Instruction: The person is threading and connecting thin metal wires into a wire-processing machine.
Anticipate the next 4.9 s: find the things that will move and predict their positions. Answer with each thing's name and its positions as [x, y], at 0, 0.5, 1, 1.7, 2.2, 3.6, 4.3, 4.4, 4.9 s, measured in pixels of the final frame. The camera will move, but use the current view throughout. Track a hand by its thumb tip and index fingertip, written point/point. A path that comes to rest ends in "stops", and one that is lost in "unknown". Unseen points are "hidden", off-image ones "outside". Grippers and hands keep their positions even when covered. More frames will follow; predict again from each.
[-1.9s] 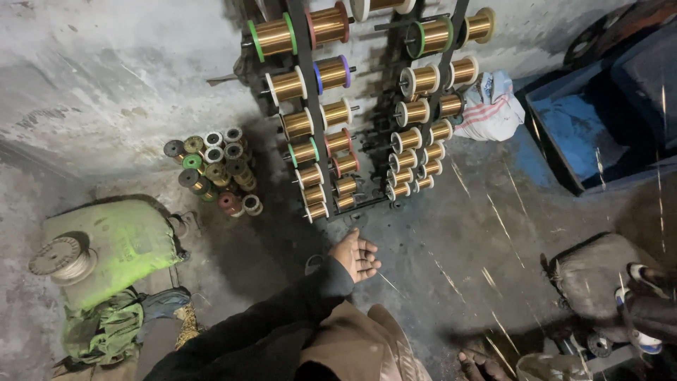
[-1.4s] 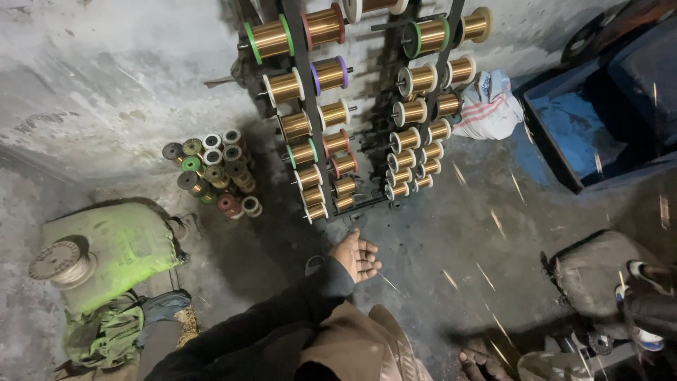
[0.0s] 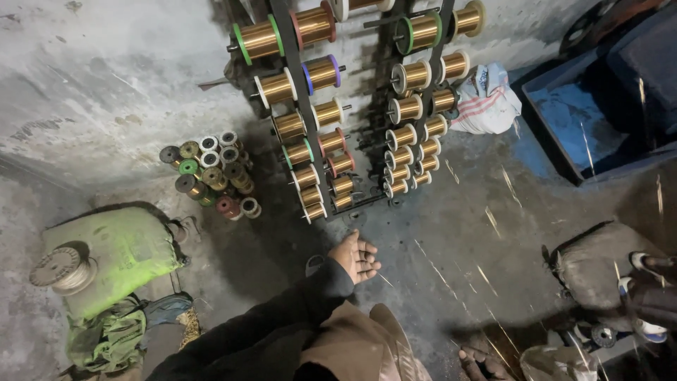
left hand: [356, 232]/[374, 250] [354, 231]/[374, 252] [356, 230]/[375, 251] [355, 231]/[373, 251] [353, 231]/[372, 252] [350, 232]/[370, 253] [343, 232]/[364, 251] stops

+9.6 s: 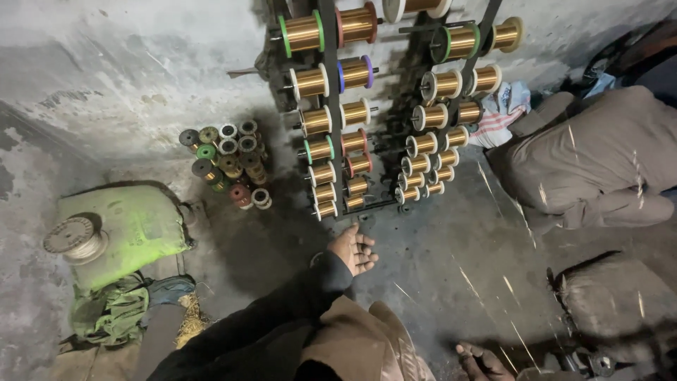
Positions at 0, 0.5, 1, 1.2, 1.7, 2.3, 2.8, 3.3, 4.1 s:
thin copper wire strand: [405, 293] [408, 297] [408, 298] [405, 292] [394, 251] [378, 234] [377, 210] [374, 204] [376, 196]
tangled clump of fine copper wire: hidden hidden hidden hidden hidden [442, 308] [436, 298] [434, 290] [439, 294]
left hand: [355, 223]/[372, 243] [361, 228]/[376, 249] [361, 229]/[376, 250] [356, 224]/[373, 244] [337, 168]/[357, 182] [331, 151]/[343, 165] [328, 119]/[336, 134] [319, 113]/[327, 126] [319, 106]/[327, 117]
right hand: [461, 351]/[461, 345] [461, 356]/[463, 349] [462, 353]/[464, 350] [457, 347]/[458, 344] [448, 323]/[448, 321] [427, 314]/[431, 324] [432, 300]/[439, 300] [444, 300]/[453, 300] [461, 301]/[450, 303]

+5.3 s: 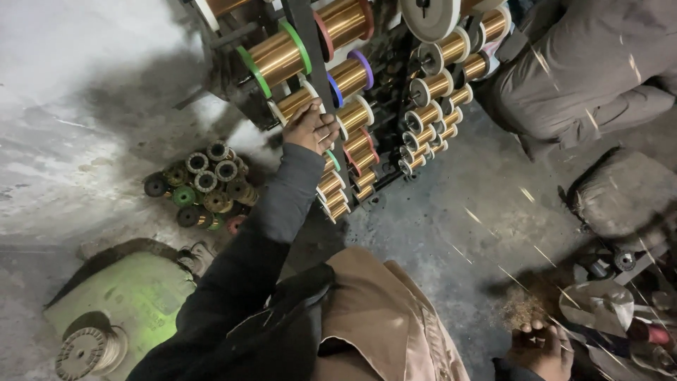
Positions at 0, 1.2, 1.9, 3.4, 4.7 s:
tangled clump of fine copper wire: [524, 310] [521, 309] [523, 309] [534, 310] [537, 316]
left hand: [316, 106]/[319, 101] [322, 111]/[325, 106] [321, 113]/[325, 109] [320, 109]/[321, 103] [310, 94]/[312, 89]
right hand: [547, 326]/[558, 327] [546, 319]/[554, 324] [545, 328]/[555, 331] [541, 328]/[549, 328] [543, 336]/[548, 338]

